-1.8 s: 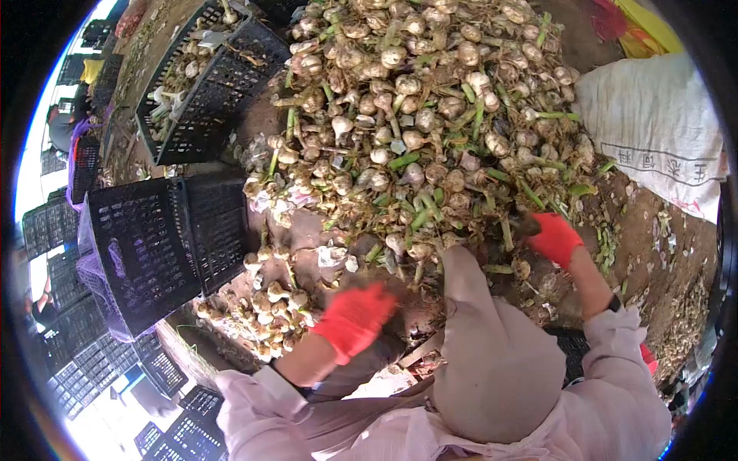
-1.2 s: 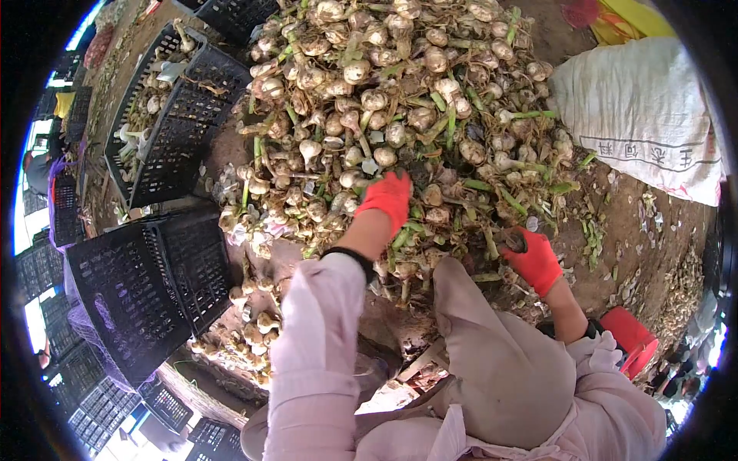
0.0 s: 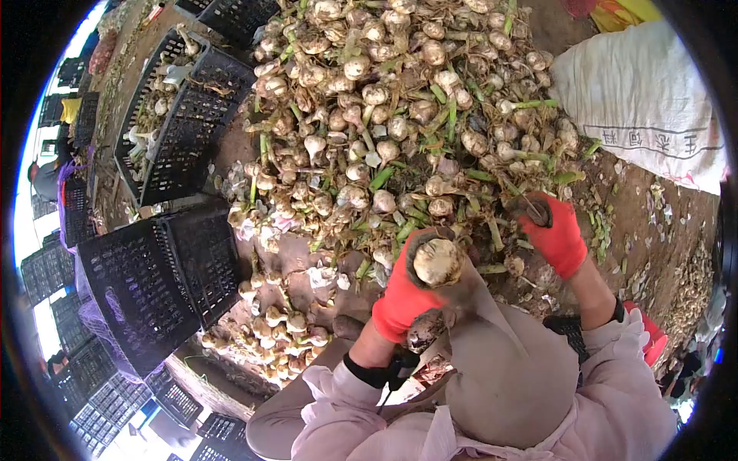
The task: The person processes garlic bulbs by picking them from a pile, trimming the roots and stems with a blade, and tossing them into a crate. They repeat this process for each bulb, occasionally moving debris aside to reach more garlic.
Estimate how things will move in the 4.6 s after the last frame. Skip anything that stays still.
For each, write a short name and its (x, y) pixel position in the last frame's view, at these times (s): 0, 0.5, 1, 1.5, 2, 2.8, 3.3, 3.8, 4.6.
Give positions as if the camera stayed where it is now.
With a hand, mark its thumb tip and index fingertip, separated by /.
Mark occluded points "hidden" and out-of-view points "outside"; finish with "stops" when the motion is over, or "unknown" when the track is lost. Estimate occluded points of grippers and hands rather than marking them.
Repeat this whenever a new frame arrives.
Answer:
curved metal knife: (521, 202) (448, 246) (477, 148) (438, 157) (475, 207) (509, 198) (436, 243) (438, 221) (440, 188)
garlic bulb: (437, 262) (451, 279) (329, 304) hidden hidden hidden hidden hidden hidden
garlic bulb: hidden hidden hidden (445, 186) (437, 223) (445, 256) (451, 274) (293, 327) hidden
left hand: (456, 285)/(435, 228) (452, 287)/(469, 270) (361, 310)/(342, 291) (452, 214)/(434, 199) (460, 248)/(432, 195) (458, 292)/(437, 224) (451, 279)/(471, 256) (324, 337)/(297, 314) (406, 184)/(417, 177)
right hand: (523, 216)/(522, 193) (499, 244)/(496, 228) (501, 170)/(508, 151) (462, 185)/(461, 165) (482, 230)/(482, 205) (517, 220)/(517, 196) (487, 239)/(477, 219) (412, 129)/(411, 111) (436, 233)/(433, 214)

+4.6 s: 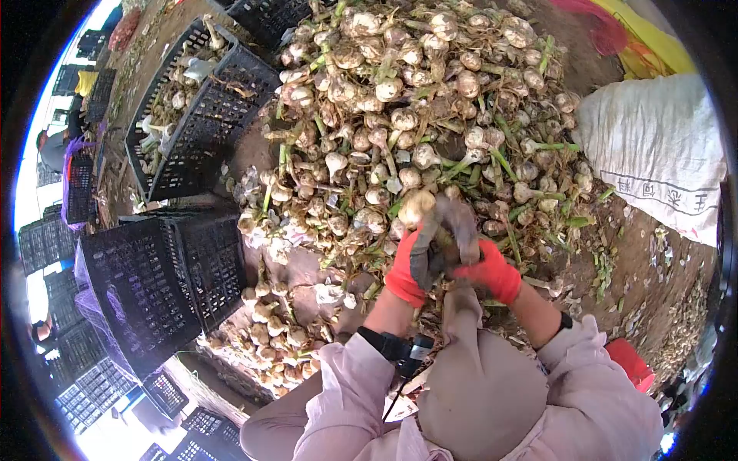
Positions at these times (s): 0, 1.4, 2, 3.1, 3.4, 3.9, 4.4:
curved metal knife: (461, 227) (482, 254) (444, 274) (464, 201) (524, 188) (484, 199) (448, 282)
garlic bulb: (416, 209) (455, 288) (456, 301) hidden hidden hidden hidden
garlic bulb: hidden hidden hidden hidden hidden (467, 260) (452, 263)
garlic bulb with green stem: hidden hidden hidden hidden (452, 241) (465, 223) (478, 203)
left hand: (430, 222)/(441, 213) (466, 313)/(449, 251) (457, 327)/(481, 301) (440, 285)/(415, 229) (408, 277)/(395, 247) (460, 288)/(450, 225) (472, 285)/(450, 237)
right hand: (453, 271)/(451, 251) (475, 293)/(469, 265) (488, 277)/(479, 259) (443, 244)/(414, 243) (500, 229)/(502, 216) (490, 249)/(475, 243) (493, 283)/(484, 255)

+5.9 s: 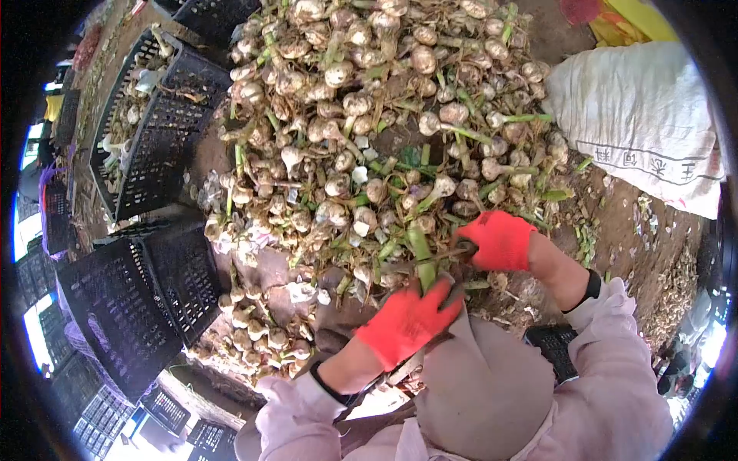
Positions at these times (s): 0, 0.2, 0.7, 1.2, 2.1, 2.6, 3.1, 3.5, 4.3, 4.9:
curved metal knife: (432, 257) (468, 163) (465, 135) (485, 184) (479, 195) (435, 254) (527, 191) (464, 122) (432, 176) (412, 286)
garlic bulb: (431, 302) (300, 319) hidden hidden hidden hidden hidden hidden hidden hidden
garlic bulb: (454, 113) (454, 113) (452, 129) (398, 226) (415, 276) (436, 298) (294, 314) hidden hidden hidden
garlic bulb: hidden hidden hidden hidden hidden hidden hidden hidden (422, 240) (415, 256)
left hand: (433, 318)/(460, 295) (322, 336)/(317, 304) (422, 244)/(414, 226) (391, 252)/(372, 211) (436, 307)/(411, 246) (427, 317)/(449, 277) (326, 337)/(318, 301) (399, 303)/(388, 267) (445, 268)/(400, 202) (442, 299)/(402, 228)
right hand: (477, 254)/(467, 233) (496, 185)/(497, 167) (467, 169)/(474, 145) (484, 202)/(489, 180) (477, 236)/(479, 209) (476, 262)/(462, 236) (522, 212)/(527, 194) (478, 150)/(480, 138) (446, 223)/(425, 217) (468, 278)/(455, 244)

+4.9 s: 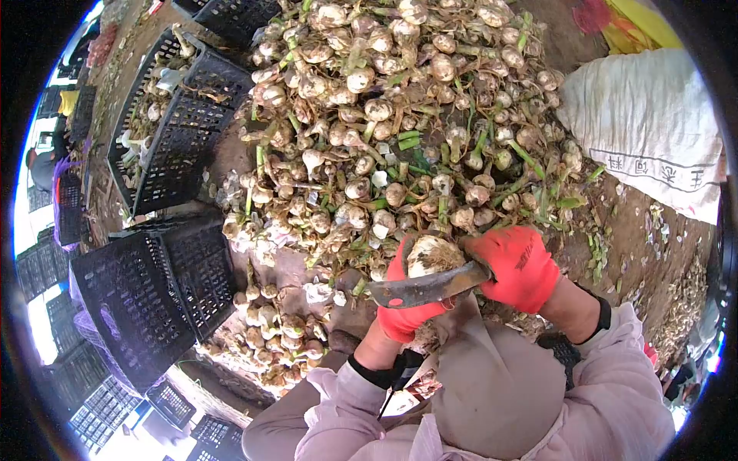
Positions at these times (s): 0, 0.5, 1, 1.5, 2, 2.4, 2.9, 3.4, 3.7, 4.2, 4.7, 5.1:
curved metal knife: (430, 287) (484, 180) (450, 256) (526, 164) (536, 132) (472, 236) (429, 302) (500, 214) (442, 307) (500, 192) (454, 260) (521, 236)
garlic bulb: (434, 258) (438, 263) (449, 296) (292, 301) hidden hidden hidden hidden hidden hidden hidden hidden
garlic bulb: hidden hidden hidden hidden (507, 162) (431, 257) (437, 266) (462, 338) (438, 274) (442, 286) (450, 302) (383, 328)
left hand: (458, 300)/(422, 231) (471, 298)/(417, 224) (448, 317)/(468, 276) (314, 330)/(297, 307) (440, 262)/(426, 232) (457, 286)/(425, 222) (459, 297)/(430, 241) (447, 374)/(465, 290) (457, 300)/(432, 245) (465, 320)/(442, 253) (449, 325)/(468, 286) (388, 341)/(396, 308)
right hand: (484, 281)/(472, 247) (480, 250)/(475, 225) (494, 256)/(479, 234) (538, 184)/(542, 167) (525, 172)/(518, 158) (483, 261)/(472, 221) (485, 294)/(473, 261) (499, 248)/(503, 226) (490, 298)/(479, 264) (498, 241)/(497, 221) (491, 270)/(484, 244) (525, 248)/(525, 229)

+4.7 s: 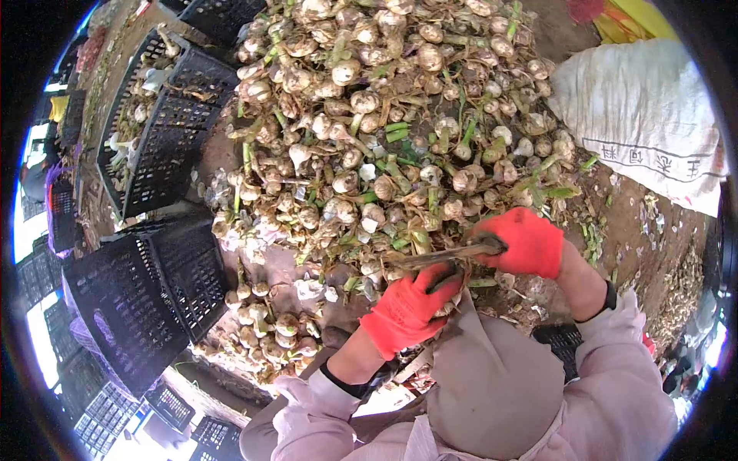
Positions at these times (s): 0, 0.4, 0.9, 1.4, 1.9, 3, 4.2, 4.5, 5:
curved metal knife: (444, 254) (514, 227) (513, 143) (551, 101) (504, 103) (412, 289) (501, 238) (520, 173) (517, 149)
garlic bulb: (442, 296) (373, 325) hidden hidden hidden hidden hidden hidden hidden
garlic bulb: hidden hidden hidden hidden hidden (411, 268) (371, 311) (297, 318) hidden
left hand: (441, 320)/(459, 280) (379, 337)/(385, 304) (420, 279)/(422, 239) (365, 177)/(361, 160) (418, 227)/(422, 199) (440, 307)/(429, 267) (386, 327)/(394, 298) (321, 324)/(296, 308) (472, 236)/(475, 197)
right hand: (483, 263)/(475, 236) (518, 239)/(518, 220) (511, 176)/(507, 168) (546, 128)/(550, 118) (490, 139)/(494, 121) (454, 280)/(444, 251) (505, 249)/(507, 228) (517, 189)/(523, 176) (512, 185)/(516, 174)

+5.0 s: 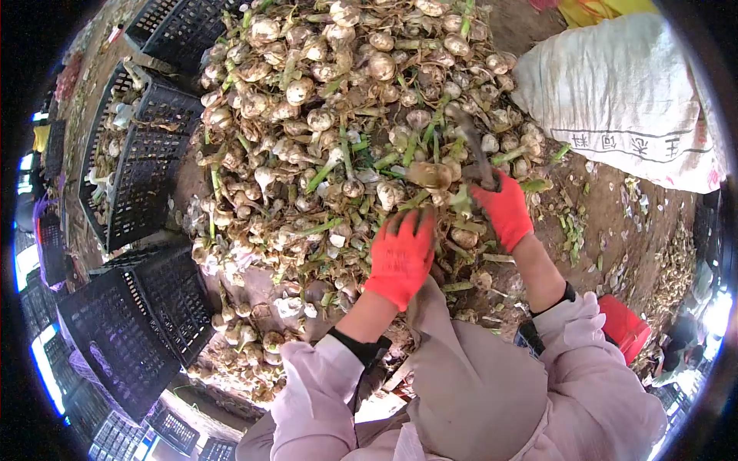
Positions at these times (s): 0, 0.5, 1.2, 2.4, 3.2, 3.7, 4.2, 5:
curved metal knife: (476, 150) (456, 164) (380, 293) (381, 292) (392, 179) (397, 170) (379, 300) (380, 304)
garlic bulb: hidden hidden (381, 271) (412, 305) hidden hidden hidden hidden
garlic bulb: (390, 194) (390, 194) (390, 194) (390, 194) (390, 194) (395, 216) (375, 272) (387, 275)
left hand: (434, 244)/(433, 206) (417, 212)/(403, 177) (414, 299)/(386, 252) (434, 319)/(439, 302) (372, 242)/(353, 221) (408, 240)/(379, 209) (403, 310)/(364, 249) (412, 308)/(369, 266)
right hand: (473, 188)/(478, 176) (450, 180)/(462, 160) (430, 289)/(417, 258) (437, 277)/(419, 261) (398, 198)/(399, 173) (397, 204)/(394, 208) (435, 283)/(413, 251) (432, 295)/(428, 272)

